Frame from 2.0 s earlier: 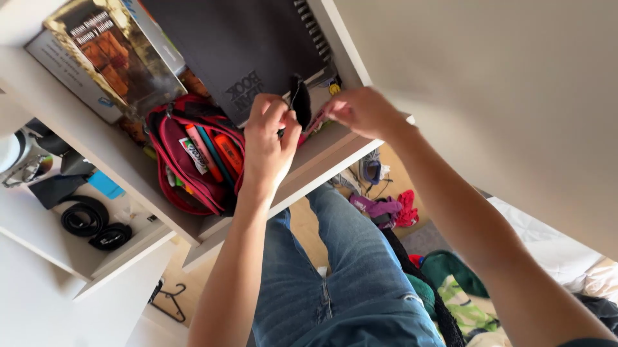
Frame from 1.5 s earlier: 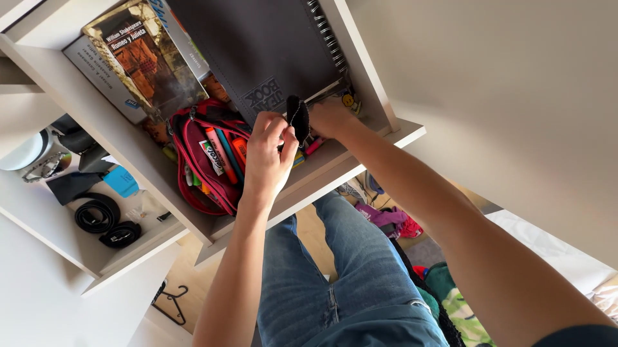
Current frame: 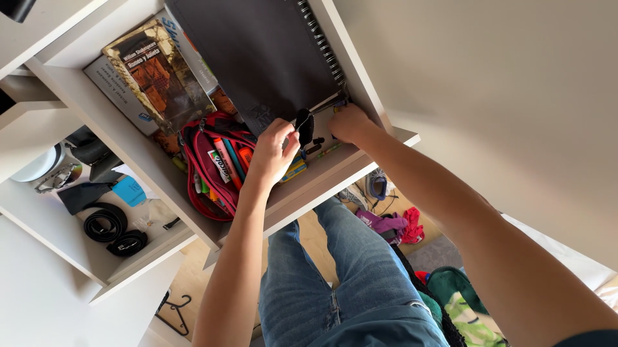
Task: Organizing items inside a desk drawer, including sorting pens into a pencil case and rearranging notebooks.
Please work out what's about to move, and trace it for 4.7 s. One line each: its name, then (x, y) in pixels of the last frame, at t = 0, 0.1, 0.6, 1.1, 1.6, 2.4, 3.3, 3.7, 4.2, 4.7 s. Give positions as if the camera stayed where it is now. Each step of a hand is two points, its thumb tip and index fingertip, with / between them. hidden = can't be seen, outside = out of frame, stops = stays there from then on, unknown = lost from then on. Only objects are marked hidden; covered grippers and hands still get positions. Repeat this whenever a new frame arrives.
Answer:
small black fabric pouch: (305, 126) (304, 127) (300, 128) (311, 115) (319, 108) (351, 121) (390, 147) (428, 155) (435, 171) (419, 161)
yellow smiley pin: (344, 110) (344, 110) (344, 110) (344, 110) (352, 113) (367, 121) hidden hidden hidden hidden
left hand: (297, 134)/(294, 141) (297, 134)/(293, 141) (294, 137)/(290, 146) (306, 124)/(301, 130) (312, 117)/(305, 126) (352, 139)/(347, 146) (367, 152)/(356, 166) (340, 132)/(365, 121) (343, 123)/(353, 116) (342, 125)/(347, 126)
right hand: (341, 130)/(344, 135) (337, 130)/(341, 136) (318, 145)/(321, 153) (323, 131)/(325, 142) (336, 130)/(335, 138) (363, 134)/(374, 148) (407, 156)/(413, 135) (449, 162)/(463, 140) (452, 184)/(467, 152) (434, 172)/(446, 143)

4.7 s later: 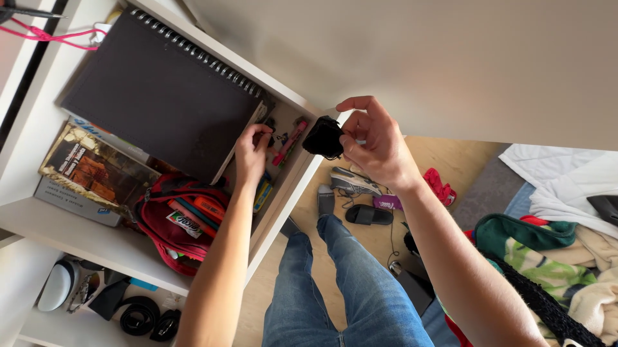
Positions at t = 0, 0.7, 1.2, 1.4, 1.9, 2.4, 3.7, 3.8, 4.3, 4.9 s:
small black fabric pouch: (323, 138) (274, 141) (270, 138) (268, 138) (270, 127) (273, 133) (319, 120) (319, 121) (300, 124) (288, 122)
small dark metal pin: hidden hidden hidden hidden hidden hidden (290, 119) (290, 119) (271, 138) (287, 129)
left hand: (266, 135)/(270, 133) (255, 137)/(260, 135) (256, 143)/(257, 128) (263, 133)/(262, 121) (270, 139)/(265, 111) (224, 140)/(221, 130) (285, 135)/(281, 127) (282, 135)/(278, 132) (260, 138)/(268, 150) (274, 128)/(286, 141)
right hand: (344, 142)/(340, 108) (290, 146)/(287, 117) (282, 140)/(280, 115) (280, 143)/(278, 115) (282, 143)/(280, 117) (292, 142)/(290, 116) (337, 131)/(338, 104) (338, 130)/(339, 103) (319, 132)/(319, 105) (302, 130)/(303, 101)

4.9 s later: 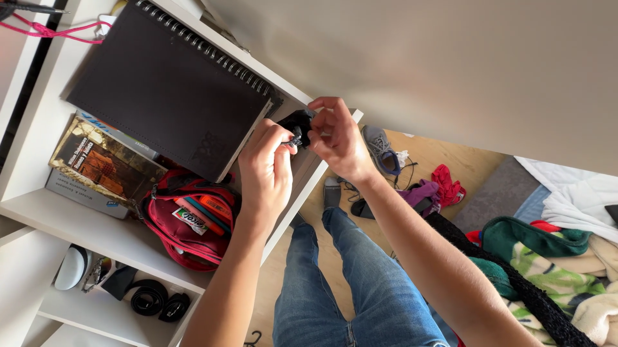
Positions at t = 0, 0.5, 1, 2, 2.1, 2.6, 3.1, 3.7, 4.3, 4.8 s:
small black fabric pouch: (296, 126) (302, 130) (302, 124) (329, 111) (330, 112) (333, 116) (323, 123) (318, 128) (323, 130) (317, 134)
left hand: (281, 138)/(293, 152) (290, 140)/(299, 133) (288, 141)/(292, 111) (294, 134)/(287, 127) (287, 129)/(282, 127) (283, 135)/(280, 134) (283, 137)/(283, 134) (276, 137)/(275, 137) (329, 133)/(323, 123) (317, 139)/(319, 138)
right hand: (311, 135)/(313, 105) (310, 141)/(309, 111) (318, 128)/(320, 102) (350, 119)/(356, 88) (350, 120)/(357, 88) (353, 124)/(358, 93) (340, 130)/(342, 100) (339, 136)/(338, 107) (330, 137)/(333, 105) (323, 140)/(333, 104)

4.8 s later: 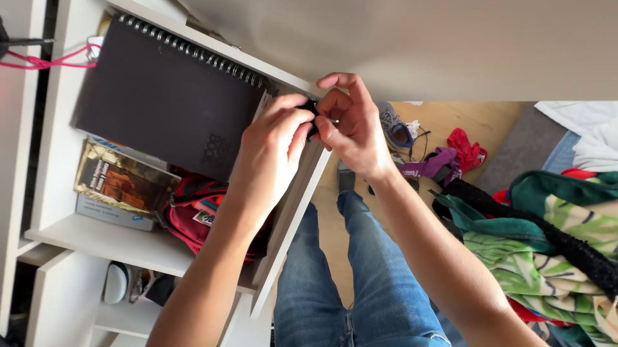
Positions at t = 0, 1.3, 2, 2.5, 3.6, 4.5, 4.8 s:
small black fabric pouch: (310, 116) (317, 132) (321, 131) (309, 133) (378, 112) (320, 129) (323, 124)
small silver and pink pin: hidden (311, 101) (311, 101) (311, 101) hidden (292, 139) (303, 138)
left hand: (310, 120)/(312, 119) (253, 138)/(253, 140) (322, 149)/(324, 142) (299, 123)/(296, 148) (302, 112)/(306, 102) (291, 145)/(287, 141) (331, 147)/(329, 141)
right hand: (318, 121)/(322, 82) (340, 138)/(343, 99) (330, 140)/(334, 103) (322, 146)/(317, 109) (398, 123)/(416, 96) (343, 139)/(349, 107) (334, 148)/(339, 110)

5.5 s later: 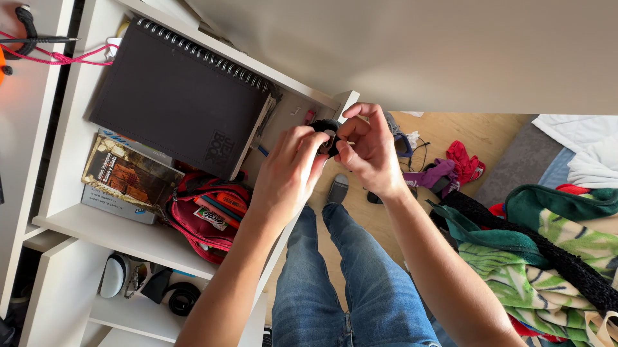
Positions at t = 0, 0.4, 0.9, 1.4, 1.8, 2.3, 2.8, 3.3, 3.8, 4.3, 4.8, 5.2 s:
small black fabric pouch: (326, 136) (319, 134) (318, 128) (318, 125) (320, 120) (337, 127) (407, 159) (426, 189) (392, 185) (364, 164) (334, 136) (308, 129)
left hand: (326, 157)/(327, 137) (308, 147)/(314, 137) (316, 140)/(319, 133) (293, 129)/(294, 125) (274, 159)/(267, 149) (276, 153)/(272, 149) (288, 174)/(285, 167) (363, 201)/(365, 209) (288, 161)/(288, 162) (252, 112)/(249, 101) (237, 102)/(236, 89) (243, 99)/(240, 102)
right hand: (338, 146)/(347, 116) (337, 141)/(344, 109) (333, 139)/(341, 104) (335, 133)/(344, 100) (340, 129)/(349, 96) (356, 136)/(367, 107) (425, 172)/(443, 151) (436, 200)/(450, 188) (399, 192)/(406, 185) (373, 171)/(377, 164) (338, 139)/(339, 132) (311, 127)/(314, 129)

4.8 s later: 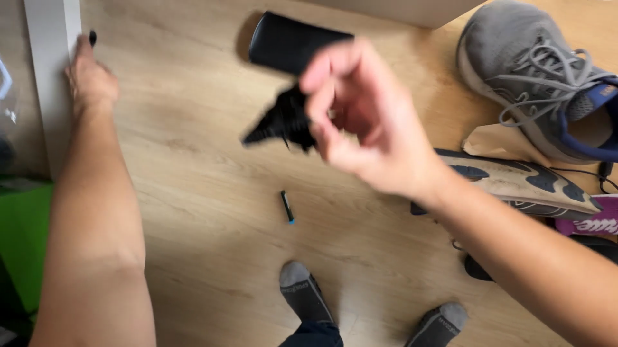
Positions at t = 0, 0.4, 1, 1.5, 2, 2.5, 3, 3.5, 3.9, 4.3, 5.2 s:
small black fabric pouch: (284, 120) (151, 104) (248, 96) (324, 79) hidden hidden hidden hidden hidden hidden hidden
small black oval piece: (93, 38) (117, 55) hidden hidden hidden hidden hidden hidden hidden hidden hidden
left hand: (93, 65)/(78, 31) (108, 55)/(120, 66) (161, 43)/(184, 65) (202, 61)/(207, 86) unknown
right hand: (309, 130)/(312, 88) (164, 92)/(182, 99) (280, 75)/(307, 22) (364, 48)/(399, 17) unknown

